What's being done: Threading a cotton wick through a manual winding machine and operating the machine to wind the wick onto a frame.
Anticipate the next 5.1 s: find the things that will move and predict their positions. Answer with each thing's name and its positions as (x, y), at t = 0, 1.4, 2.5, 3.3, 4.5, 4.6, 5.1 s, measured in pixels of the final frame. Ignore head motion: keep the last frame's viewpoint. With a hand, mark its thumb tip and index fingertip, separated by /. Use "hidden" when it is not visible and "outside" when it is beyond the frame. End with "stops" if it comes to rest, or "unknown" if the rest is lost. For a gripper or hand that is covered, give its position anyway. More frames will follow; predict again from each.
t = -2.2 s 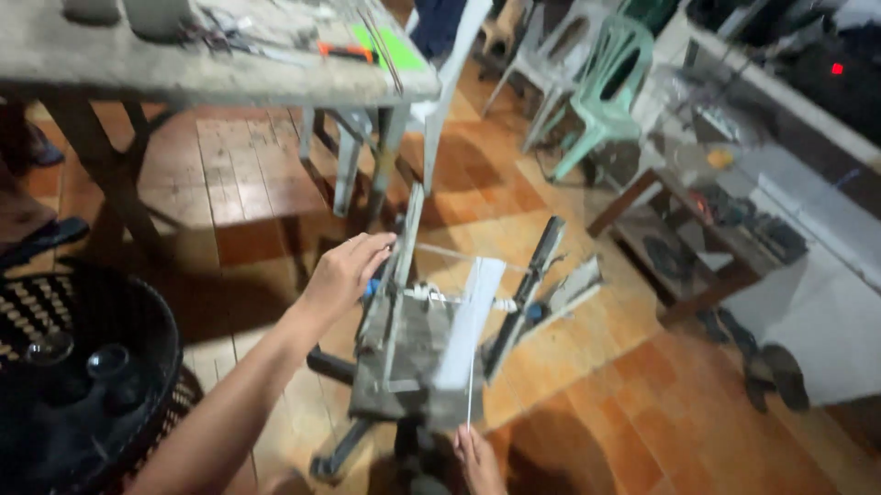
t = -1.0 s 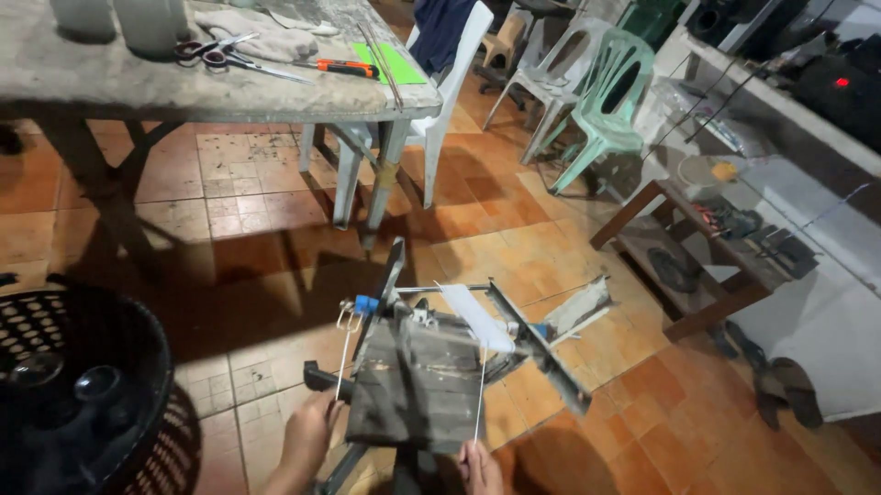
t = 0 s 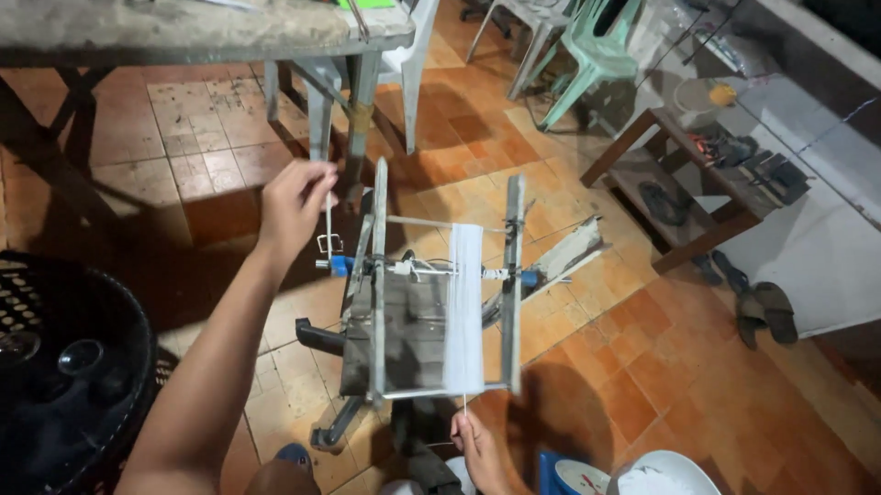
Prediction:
metal crank handle: (329, 224) (333, 219) (332, 319) (326, 226) (339, 257) (335, 249) (321, 226)
white cotton wick: (464, 378) (456, 373) (454, 343) (471, 379) (455, 358) (456, 367) (478, 374)
left hand: (332, 179)/(336, 174) (332, 186)/(331, 163) (352, 371)/(352, 351) (333, 158)/(335, 155) (350, 278)/(352, 291) (342, 247)/(350, 239) (309, 181)/(311, 170)
right hand: (462, 416)/(457, 438) (452, 409)/(451, 429) (445, 402)/(442, 420) (467, 403)/(464, 424) (448, 408)/(444, 431) (450, 407)/(448, 430) (454, 418)/(448, 442)

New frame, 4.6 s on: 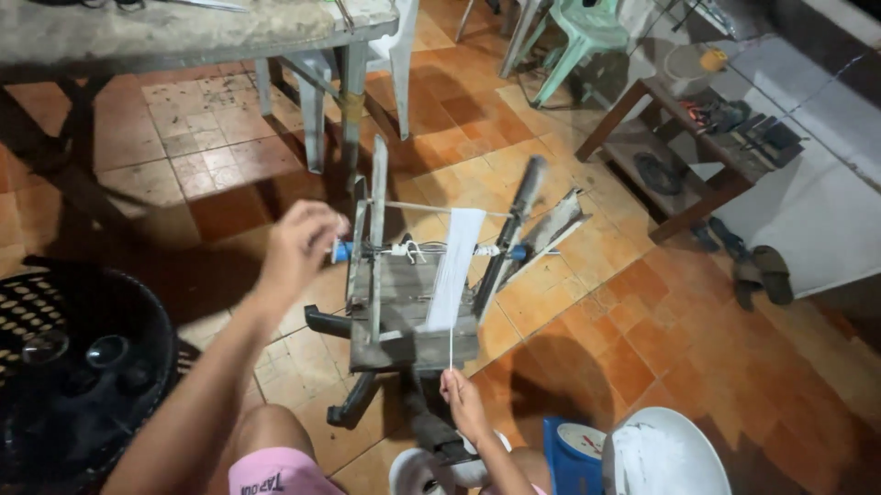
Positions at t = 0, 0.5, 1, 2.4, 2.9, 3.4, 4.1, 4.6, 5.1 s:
metal winding frame: (435, 261) (446, 272) (431, 260) (461, 251) (444, 256) (433, 266) (442, 236) (433, 258) (438, 271)
metal crank handle: (332, 234) (320, 215) (333, 286) (331, 235) (336, 292) (332, 226) (322, 256) (349, 292) (314, 196)
white cotton wick: (452, 337) (472, 341) (454, 322) (474, 316) (454, 320) (449, 347) (454, 324) (449, 325) (458, 357)
left hand: (338, 231)/(345, 224) (305, 173)/(307, 163) (332, 320)/(338, 321) (318, 226)/(328, 201) (346, 339)/(342, 321) (328, 203)/(338, 204) (321, 271)/(315, 256) (369, 334)/(379, 316) (303, 160)/(304, 143)
right hand: (448, 372)/(447, 393) (452, 381)/(448, 402) stops

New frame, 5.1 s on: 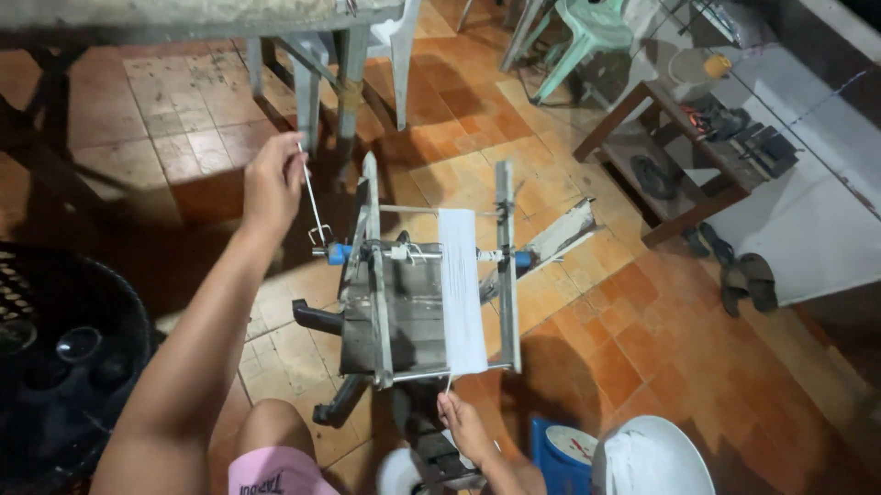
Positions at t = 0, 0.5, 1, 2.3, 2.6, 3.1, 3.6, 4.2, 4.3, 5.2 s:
metal winding frame: (440, 282) (454, 233) (440, 265) (453, 232) (437, 265) (438, 274) (448, 285) (437, 263) (443, 264) (450, 282)
metal crank handle: (311, 197) (323, 240) (341, 309) (323, 247) (329, 296) (323, 255) (323, 203) (330, 302) (336, 310) (327, 208)
white cotton wick: (454, 368) (468, 332) (455, 340) (472, 335) (458, 343) (451, 351) (480, 370) (461, 342) (462, 334) (489, 372)
left hand: (300, 157)/(303, 139) (304, 207)/(330, 226) (368, 367)/(373, 348) (307, 237)/(327, 233) (333, 340)/(329, 312) (315, 242)/(319, 234) (302, 168)/(316, 146) (338, 348)/(327, 317) (357, 371)/(361, 353) (313, 170)/(325, 146)

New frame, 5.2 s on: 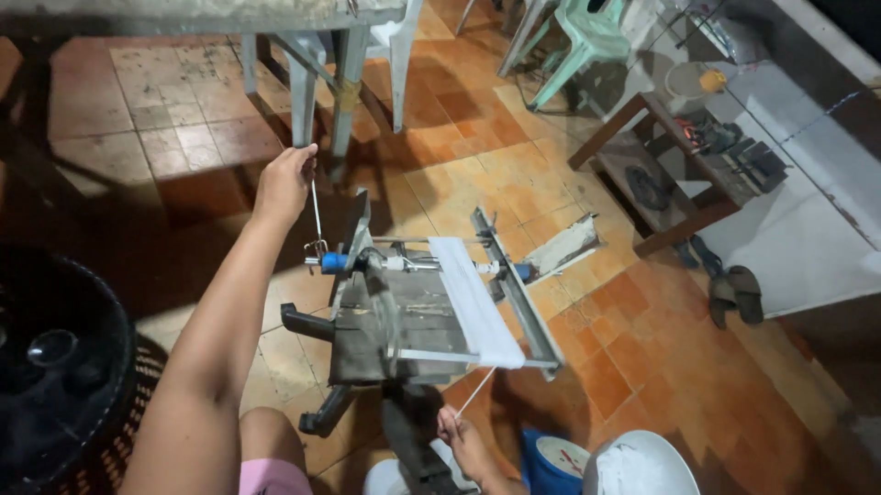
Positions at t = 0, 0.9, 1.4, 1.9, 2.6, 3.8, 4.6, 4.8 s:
metal winding frame: (443, 292) (438, 297) (440, 302) (440, 243) (439, 293) (441, 276) (439, 301) (444, 299)
metal crank handle: (317, 213) (341, 323) (310, 214) (310, 263) (333, 273) (322, 308) (306, 208) (307, 215)
white cotton wick: (480, 384) (452, 363) (459, 390) (457, 358) (454, 355) (458, 345) (463, 393) (472, 384)
left hand: (303, 172)/(317, 148) (361, 374)/(373, 345) (304, 159)/(309, 149) (293, 265)/(299, 264) (364, 312)/(376, 307) (335, 362)/(323, 328) (293, 161)/(298, 142) (292, 181)/(304, 168)

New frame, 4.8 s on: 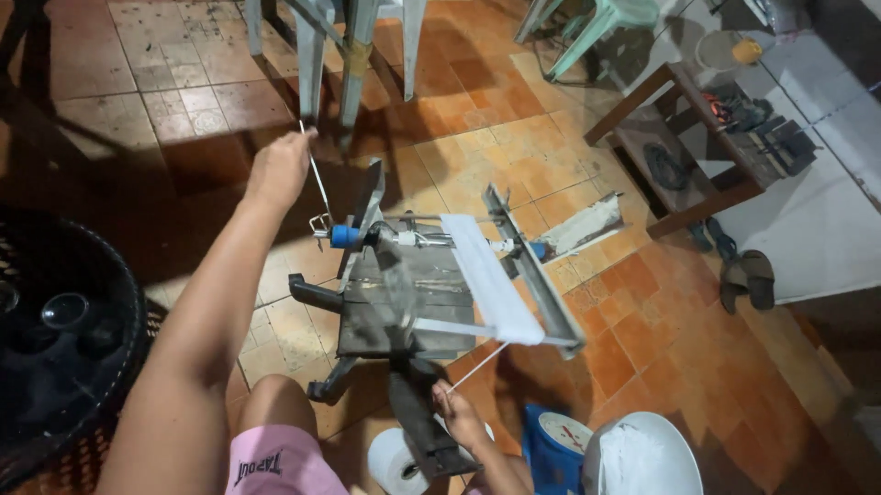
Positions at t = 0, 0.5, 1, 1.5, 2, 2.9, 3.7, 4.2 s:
metal winding frame: (457, 275) (450, 235) (461, 274) (458, 284) (457, 219) (462, 287) (445, 251) (464, 278)
metal crank handle: (318, 183) (329, 269) (348, 303) (317, 183) (312, 216) (327, 199) (339, 276) (381, 320)
white cotton wick: (482, 362) (458, 340) (463, 329) (468, 368) (477, 332) (460, 361) (471, 341) (466, 339)
left hand: (302, 146)/(316, 133) (325, 292)/(335, 310) (384, 366)/(384, 330) (305, 128)/(307, 109) (300, 222)/(293, 222) (315, 164)/(328, 146) (343, 312)/(341, 289) (385, 312)/(396, 317)
right hand: (436, 388)/(435, 403) (441, 391)/(442, 412) (444, 398)/(443, 416) (454, 398)/(453, 415) (448, 390)/(449, 409) (448, 400)/(447, 418) stops

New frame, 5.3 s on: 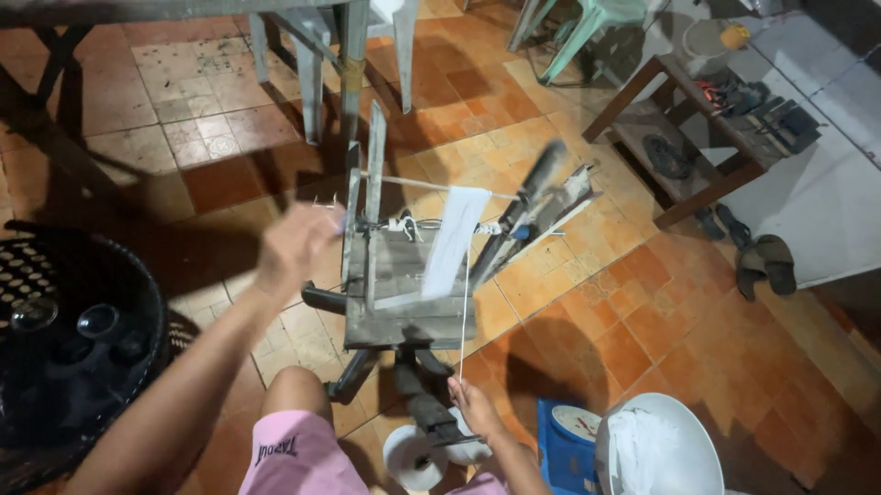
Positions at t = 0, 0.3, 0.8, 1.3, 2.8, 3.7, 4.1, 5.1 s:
metal winding frame: (434, 241) (439, 252) (442, 204) (433, 239) (438, 235) (445, 249) (432, 231) (437, 255)
metal crank handle: (330, 208) (308, 166) (315, 229) (335, 272) (334, 284) (307, 185) (319, 264) (312, 168)
white cotton wick: (464, 316) (475, 353) (475, 309) (466, 314) (466, 307) (475, 333) (450, 311) (469, 341)
left hand: (333, 227)/(342, 232) (309, 129)/(292, 106) (307, 229)/(308, 223) (348, 321)/(359, 296) (355, 333)/(360, 325) (288, 147)/(289, 131) (321, 290)/(315, 266) (300, 119)/(305, 104)

